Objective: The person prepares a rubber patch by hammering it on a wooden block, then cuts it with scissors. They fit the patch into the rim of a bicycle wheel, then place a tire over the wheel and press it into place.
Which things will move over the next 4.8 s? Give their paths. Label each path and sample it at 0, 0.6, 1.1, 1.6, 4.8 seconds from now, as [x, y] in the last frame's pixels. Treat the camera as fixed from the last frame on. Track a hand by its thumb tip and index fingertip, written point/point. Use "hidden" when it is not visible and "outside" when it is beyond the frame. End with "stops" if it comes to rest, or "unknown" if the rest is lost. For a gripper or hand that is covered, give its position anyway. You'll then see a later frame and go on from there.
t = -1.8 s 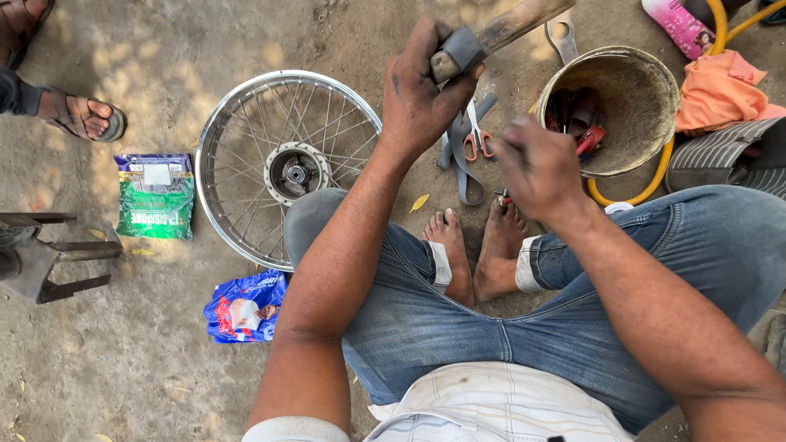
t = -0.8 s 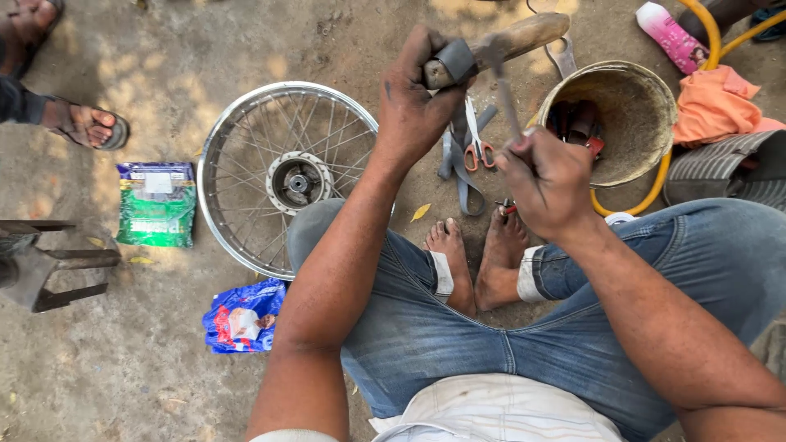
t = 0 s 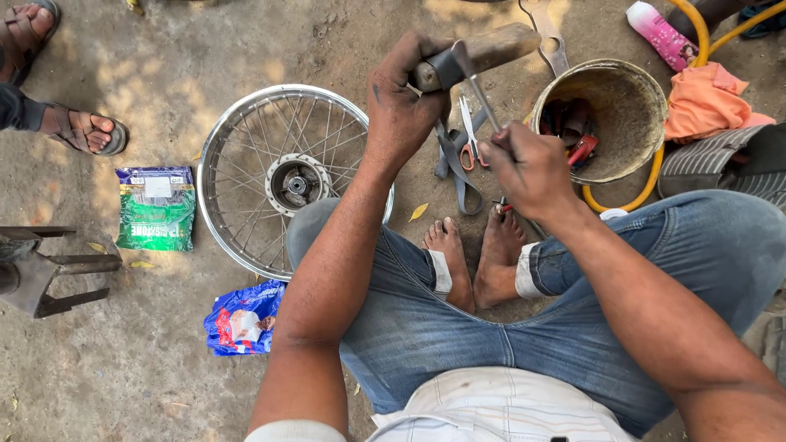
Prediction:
metal tool with reddish handle: [483, 98] [519, 91] [478, 106] [514, 148] hidden

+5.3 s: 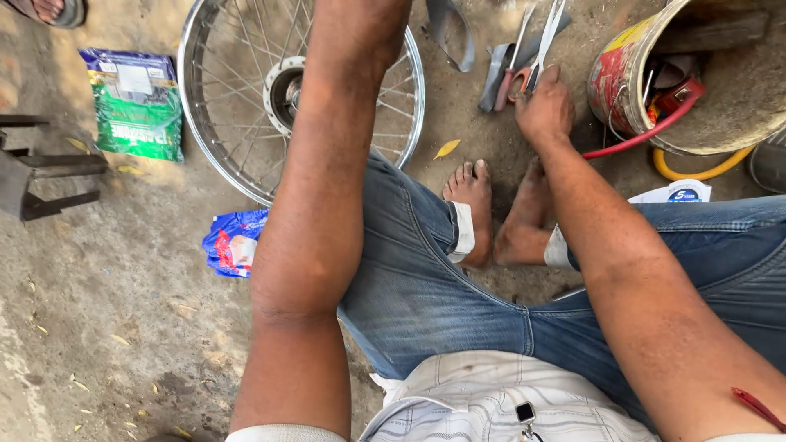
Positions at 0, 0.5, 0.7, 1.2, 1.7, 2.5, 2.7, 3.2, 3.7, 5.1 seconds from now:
long grey rubber strip: hidden outside outside outside outside outside outside [608, 4] [627, 51] [612, 13]
orange-handled scissors: [538, 64] [567, 64] [729, 20] hidden hidden outside outside outside hidden outside
right hand: [512, 87]/[546, 62] [523, 49]/[526, 53] outside [686, 31]/[727, 21] [628, 61]/[682, 25] [601, 56]/[660, 47] [580, 59]/[648, 52] [592, 59]/[641, 66] [656, 46]/[702, 25] [560, 92]/[634, 78]

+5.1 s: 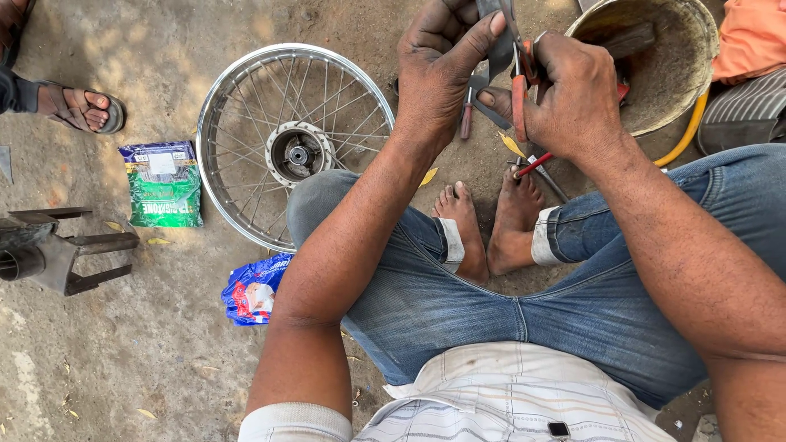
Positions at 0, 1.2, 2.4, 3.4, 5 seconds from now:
long grey rubber strip: [497, 39] [490, 46] [484, 53] [490, 52] [428, 68]
orange-handled scissors: [518, 61] [515, 51] [506, 59] [504, 59] [512, 148]
left hand: [490, 25]/[487, 12] [486, 28]/[486, 21] [477, 30]/[472, 23] [481, 31]/[477, 28] [423, 6]/[440, 28]
right hand: [487, 104]/[540, 84] [492, 94]/[540, 63] [484, 92]/[536, 93] [489, 81]/[530, 90] [488, 106]/[507, 82]

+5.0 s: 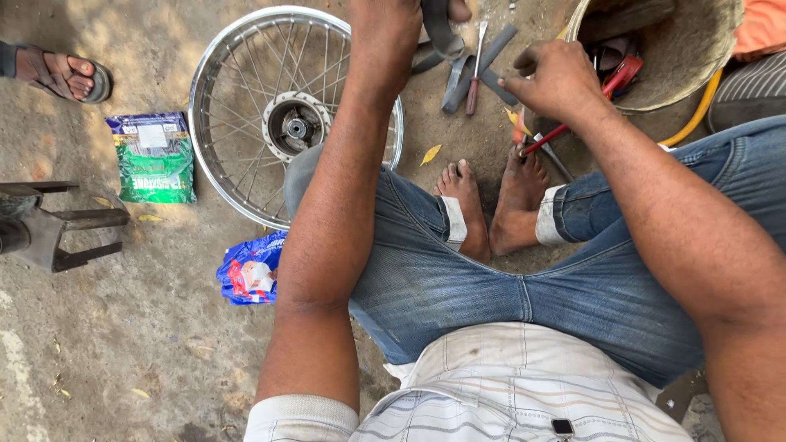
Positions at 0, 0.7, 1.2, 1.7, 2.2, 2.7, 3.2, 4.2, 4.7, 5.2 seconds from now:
long grey rubber strip: [440, 27] outside [545, 15] [550, 34] [562, 7] outside outside outside [506, 39] [511, 40]
orange-handled scissors: [519, 123] [495, 135] stops
left hand: outside outside [474, 8]/outside [530, 71]/[533, 60] [550, 26]/[547, 21] [544, 3]/outside [532, 2]/outside outside outside [504, 2]/outside
right hand: [497, 77]/[517, 52] [621, 13]/[628, 17] outside/[593, 10] outside/[659, 10] outside [569, 1]/outside [543, 17]/outside [510, 13]/[532, 4] [513, 6]/[510, 6] [517, 3]/outside

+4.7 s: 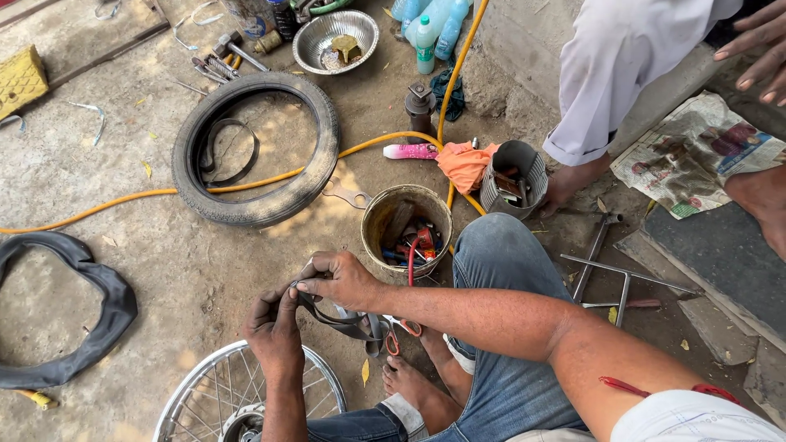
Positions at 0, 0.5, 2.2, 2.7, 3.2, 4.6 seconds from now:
long grey rubber strip: [313, 301] [318, 298] hidden hidden hidden [315, 320]
orange-handled scissors: [393, 329] [393, 329] [388, 327] [388, 326] [327, 273] [334, 291]
right hand: [302, 288]/[304, 286] [305, 283]/[307, 277] [381, 338]/[389, 309] [379, 341]/[392, 316] [325, 290]/[323, 278] [346, 303]/[343, 284]

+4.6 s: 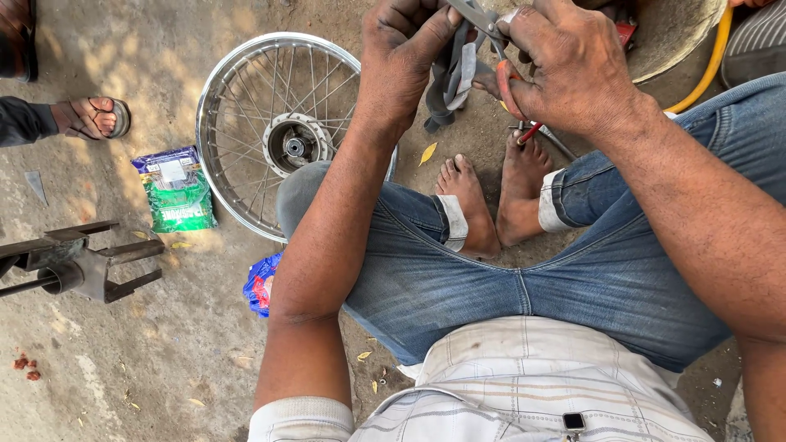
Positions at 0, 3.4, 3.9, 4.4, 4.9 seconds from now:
long grey rubber strip: [452, 68] [426, 94] stops
orange-handled scissors: [496, 39] [582, 43] [582, 43] hidden hidden
right hand: [496, 69]/[514, 36] outside outside outside outside

